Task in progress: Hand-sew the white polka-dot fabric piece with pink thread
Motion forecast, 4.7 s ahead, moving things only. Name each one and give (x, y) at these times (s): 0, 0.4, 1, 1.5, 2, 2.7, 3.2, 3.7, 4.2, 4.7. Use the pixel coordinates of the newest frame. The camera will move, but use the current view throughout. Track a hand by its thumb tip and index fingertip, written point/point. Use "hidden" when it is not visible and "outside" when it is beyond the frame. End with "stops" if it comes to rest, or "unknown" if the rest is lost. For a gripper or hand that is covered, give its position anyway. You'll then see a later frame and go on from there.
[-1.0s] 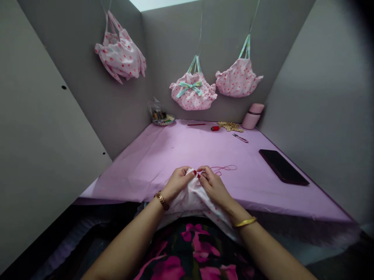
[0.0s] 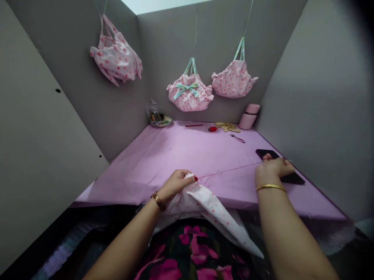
white polka-dot fabric: (203, 205) (203, 205) (201, 206) (199, 204) (194, 203) stops
needle with pink thread: (227, 170) (219, 169) (230, 166) (231, 164) (215, 165) (214, 163) (214, 167) stops
left hand: (198, 179)/(196, 183) (197, 176)/(194, 182) (197, 178)/(192, 182) (194, 177)/(191, 180) (193, 174)/(191, 178) (193, 172)/(191, 175) stops
right hand: (263, 141)/(258, 140) (201, 179)/(203, 177) (252, 155)/(250, 156) (253, 153)/(252, 152) (194, 178)/(197, 184) (202, 171)/(200, 174) (197, 176)/(192, 175) stops

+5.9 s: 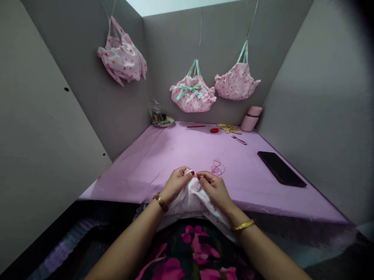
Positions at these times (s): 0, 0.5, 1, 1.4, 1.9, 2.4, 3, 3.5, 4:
white polka-dot fabric: (195, 203) (195, 203) (195, 203) (198, 205) (198, 204) (203, 205) stops
needle with pink thread: (217, 167) (217, 168) (217, 167) (218, 167) (215, 166) (213, 172) (201, 177) (227, 165) hidden
left hand: (195, 174)/(194, 177) (197, 174)/(195, 177) (200, 175)/(197, 180) (203, 177)/(202, 184) (203, 179)/(199, 184) (200, 179)/(198, 182) (198, 176)/(196, 179) stops
right hand: (200, 178)/(195, 176) (199, 177)/(195, 178) (198, 176)/(198, 173) (198, 176)/(195, 173) (200, 176)/(201, 178) (241, 151)/(236, 151) (203, 177)/(202, 175) (240, 151)/(237, 152) unknown

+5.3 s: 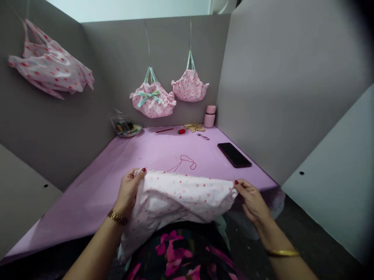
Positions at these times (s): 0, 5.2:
right hand: (233, 183)/(234, 188) (252, 197)/(254, 200)

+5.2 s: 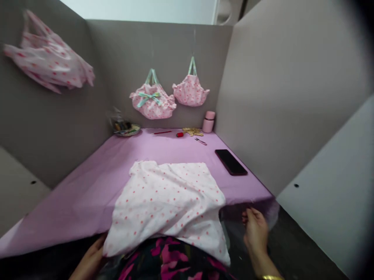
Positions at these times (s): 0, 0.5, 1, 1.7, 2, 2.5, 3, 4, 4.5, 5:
needle with pink thread: hidden hidden hidden hidden hidden hidden hidden hidden (181, 166) (171, 167)
right hand: (246, 205)/(248, 208) (231, 191)/(233, 189) (215, 181)/(215, 182) (215, 184)/(214, 185) (214, 184)/(214, 185) (208, 178)/(208, 175) (204, 181)/(203, 179) (198, 173)/(194, 167) (185, 169)/(183, 173) (168, 171)/(171, 169)

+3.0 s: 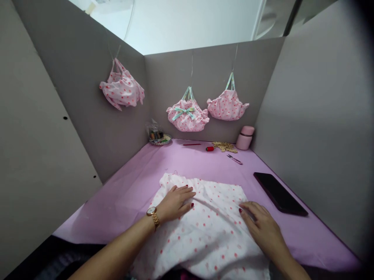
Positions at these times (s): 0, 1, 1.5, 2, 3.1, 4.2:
white polka-dot fabric: (202, 226) (204, 225) (202, 227) (201, 231) hidden (212, 211)
needle with pink thread: hidden hidden (213, 186) (201, 185) (262, 177) (232, 205)
left hand: (194, 205)/(198, 195) (201, 197)/(201, 200) (197, 203)/(200, 206) (197, 203)/(200, 206) unknown
right hand: (242, 211)/(239, 208) (235, 199)/(229, 191) (217, 191)/(214, 195) (198, 188)/(200, 187) (320, 142)/(314, 148) (248, 205)/(243, 201)

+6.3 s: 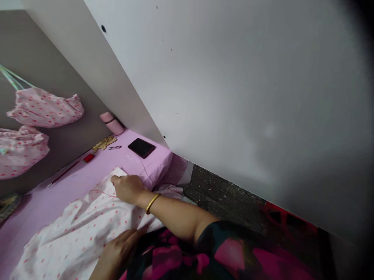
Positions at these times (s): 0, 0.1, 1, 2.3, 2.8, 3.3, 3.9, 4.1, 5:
white polka-dot fabric: (85, 226) (85, 227) (90, 240) (86, 249) (79, 257) (60, 278) (66, 270) (72, 269) (76, 259)
needle with pink thread: (106, 193) (106, 193) (108, 191) (75, 213) (63, 241) outside outside outside (59, 266)
left hand: (134, 239)/(148, 233) (133, 240)/(148, 234) (50, 264)/(60, 248) (7, 267)/(17, 255) outside outside outside outside outside
right hand: (118, 185)/(115, 184) (118, 185)/(115, 183) (114, 169)/(116, 164) (92, 169)/(105, 167) unknown

